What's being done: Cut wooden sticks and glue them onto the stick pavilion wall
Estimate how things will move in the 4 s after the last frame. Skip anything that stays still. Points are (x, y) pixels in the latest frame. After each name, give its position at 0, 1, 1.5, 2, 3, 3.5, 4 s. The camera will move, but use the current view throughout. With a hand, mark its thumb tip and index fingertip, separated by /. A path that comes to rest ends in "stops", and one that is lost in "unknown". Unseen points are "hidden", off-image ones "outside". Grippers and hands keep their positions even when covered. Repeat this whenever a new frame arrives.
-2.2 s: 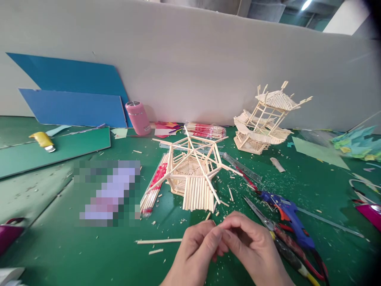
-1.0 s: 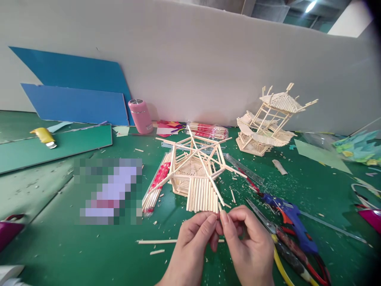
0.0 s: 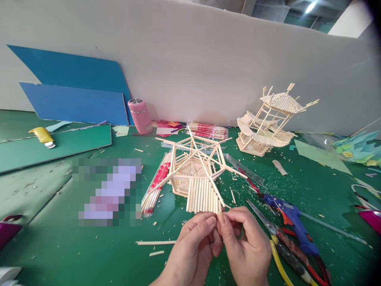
short wooden stick piece: (220, 211) (220, 211) (219, 211) (231, 232) stops
short wooden stick piece: hidden hidden hidden hidden (221, 217) (231, 244) (223, 239)
left hand: (217, 218)/(224, 227) (216, 217)/(218, 230) (216, 219)/(218, 229) (211, 224)/(213, 232) (204, 267)/(206, 282) (232, 243)/(236, 248) (225, 232)/(221, 245)
right hand: (223, 216)/(221, 225) (224, 220)/(221, 222) (224, 219)/(222, 224) (235, 222)/(233, 226) (226, 219)/(225, 226) (231, 247)/(234, 240) (229, 247)/(227, 247)

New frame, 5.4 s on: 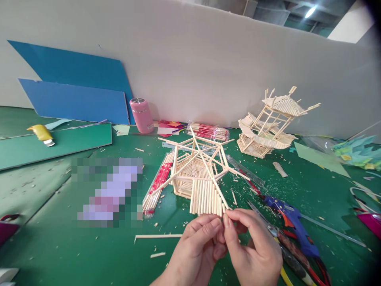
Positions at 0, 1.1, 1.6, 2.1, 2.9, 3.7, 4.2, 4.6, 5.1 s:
short wooden stick piece: (224, 211) (214, 207) (220, 211) (220, 211) (220, 211) (220, 211) hidden hidden hidden
short wooden stick piece: hidden hidden (227, 216) (223, 223) (227, 228) (226, 231) (223, 208) stops
left hand: (222, 223)/(223, 232) (217, 229)/(213, 242) (227, 220)/(226, 219) (224, 226)/(232, 230) (230, 227)/(234, 248) (229, 232)/(228, 243) (222, 217)/(222, 224) (220, 212)/(220, 228) (214, 211)/(218, 230)
right hand: (230, 222)/(227, 216) (211, 191)/(211, 186) (233, 215)/(231, 224) (228, 221)/(225, 233) (230, 234)/(228, 242) (231, 239)/(230, 244) (225, 218)/(223, 227) (222, 214)/(222, 227) (222, 212)/(223, 224)

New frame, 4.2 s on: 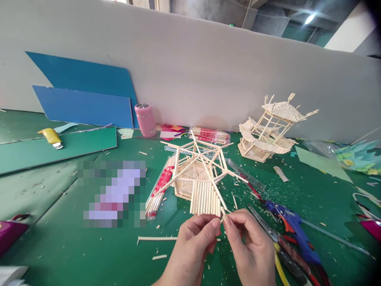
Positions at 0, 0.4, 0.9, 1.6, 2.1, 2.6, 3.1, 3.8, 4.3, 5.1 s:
left hand: (222, 220)/(223, 227) (221, 215)/(221, 231) (215, 214)/(219, 233) (214, 213)/(221, 229) (214, 214)/(221, 230) (215, 217)/(221, 232) stops

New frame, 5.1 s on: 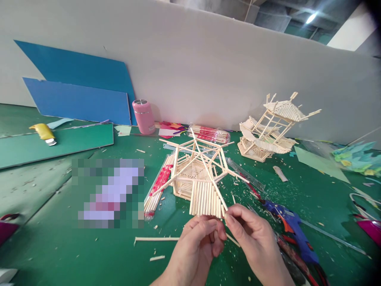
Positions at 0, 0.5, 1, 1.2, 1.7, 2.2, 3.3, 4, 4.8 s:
left hand: (218, 220)/(222, 234) (219, 221)/(221, 235) (220, 221)/(221, 231) (221, 221)/(221, 232) (222, 220)/(221, 233) (222, 221)/(222, 231) (224, 221)/(223, 225) (226, 214)/(228, 224) (212, 212)/(220, 186)
right hand: (225, 218)/(225, 230) (226, 219)/(224, 227) (225, 218)/(223, 228) (224, 218)/(224, 230) (224, 218)/(223, 232) (224, 218)/(223, 231) (225, 219)/(221, 225) (220, 224)/(219, 236) (223, 217)/(220, 224)

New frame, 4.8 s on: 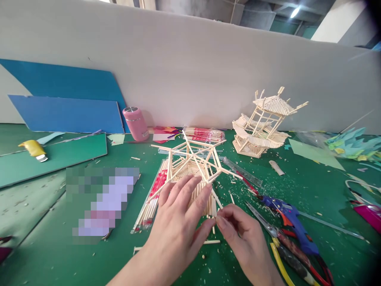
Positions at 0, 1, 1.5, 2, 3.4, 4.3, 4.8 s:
left hand: (207, 215)/(213, 188) (210, 209)/(222, 195) (210, 209)/(224, 192) (208, 208)/(221, 193) (207, 209)/(217, 190) stops
right hand: (218, 219)/(216, 226) (214, 217)/(212, 224) (214, 217)/(213, 224) (213, 217)/(213, 223) (217, 216)/(218, 199) stops

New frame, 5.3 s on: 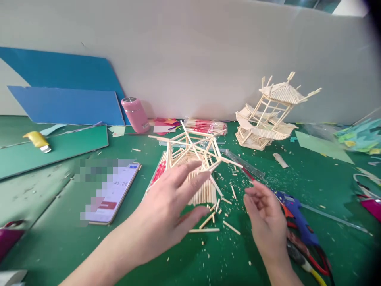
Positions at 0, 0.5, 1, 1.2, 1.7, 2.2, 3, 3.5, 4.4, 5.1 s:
tiny wooden stick piece: hidden hidden hidden hidden (222, 213) (226, 212) (221, 205) (219, 201) (220, 200) (220, 198)
left hand: (200, 206)/(210, 178) (196, 249)/(198, 260) (203, 229)/(200, 239) (203, 225)/(202, 234) (211, 222)/(210, 231) (229, 216)/(230, 231) (222, 210)/(224, 218) (219, 205)/(222, 215) (223, 206)/(226, 217) (221, 202)/(225, 217)
right hand: (249, 199)/(255, 184) (229, 216)/(226, 210) (217, 221)/(215, 228) (220, 222)/(214, 222) (222, 215)/(223, 222) (227, 208)/(225, 212) (221, 205)/(220, 214) (220, 203)/(221, 211) (220, 202)/(220, 210) (219, 198)/(219, 207)

